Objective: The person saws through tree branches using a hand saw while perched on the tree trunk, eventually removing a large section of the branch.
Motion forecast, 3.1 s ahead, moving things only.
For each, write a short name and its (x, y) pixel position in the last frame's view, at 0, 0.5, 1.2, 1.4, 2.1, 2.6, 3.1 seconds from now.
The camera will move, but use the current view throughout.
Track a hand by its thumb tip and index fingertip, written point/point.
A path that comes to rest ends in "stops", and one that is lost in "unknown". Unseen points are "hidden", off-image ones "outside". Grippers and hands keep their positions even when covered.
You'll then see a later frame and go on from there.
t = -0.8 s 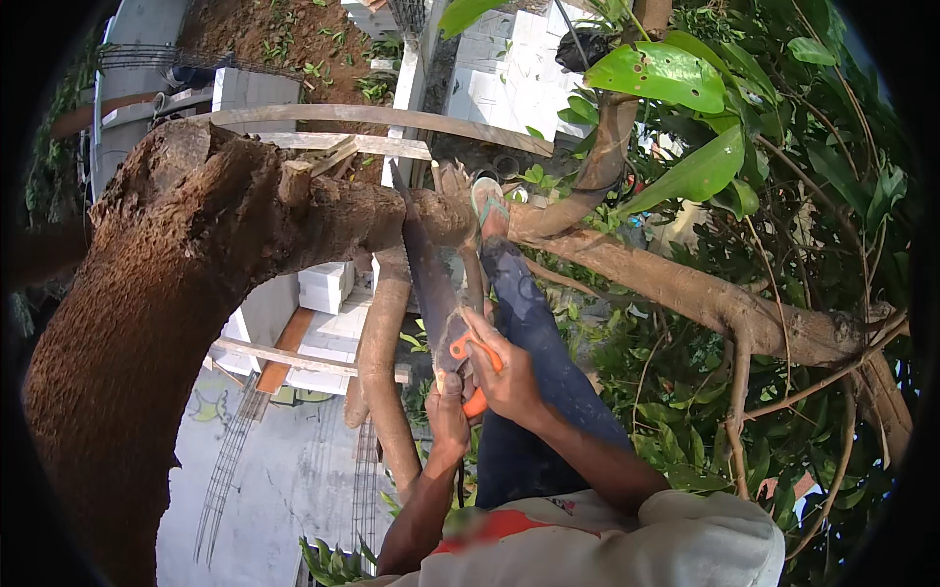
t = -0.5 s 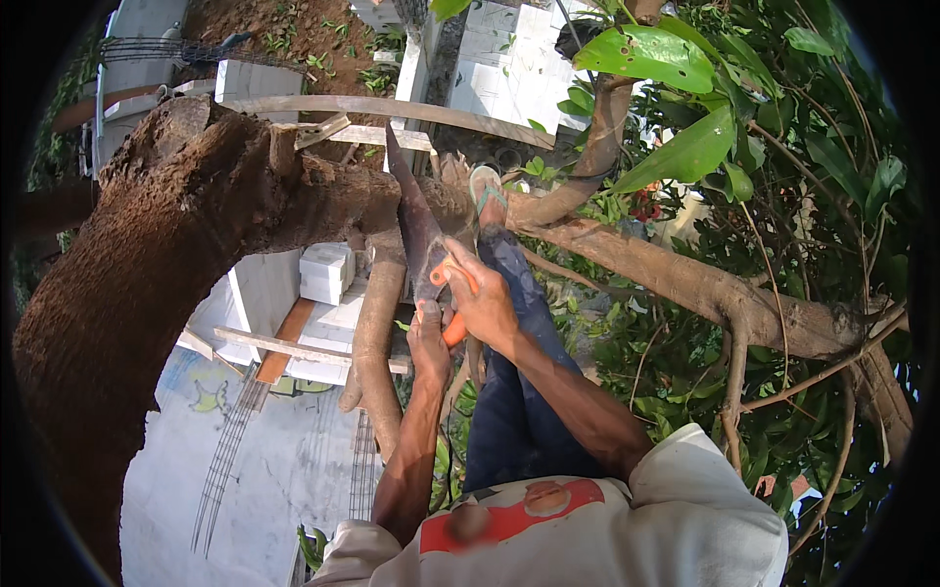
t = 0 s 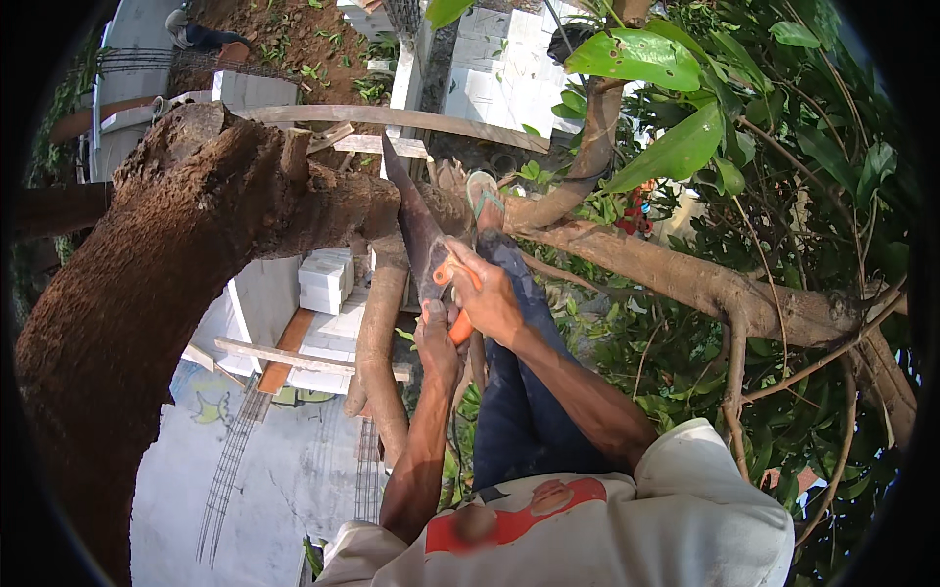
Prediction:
hand saw with orange handle: (427, 257) (410, 194) (421, 184) (409, 189) stops
left hand: (431, 302)/(450, 299) (403, 240)/(430, 244) (386, 338)/(364, 333) (385, 349)/(355, 336) (393, 349)/(368, 338) (395, 349)/(370, 338) (393, 341)/(370, 330)
right hand: (453, 272)/(450, 242) (420, 202)/(418, 182) (443, 191)/(452, 170) (549, 47)/(569, 20) outside outside outside

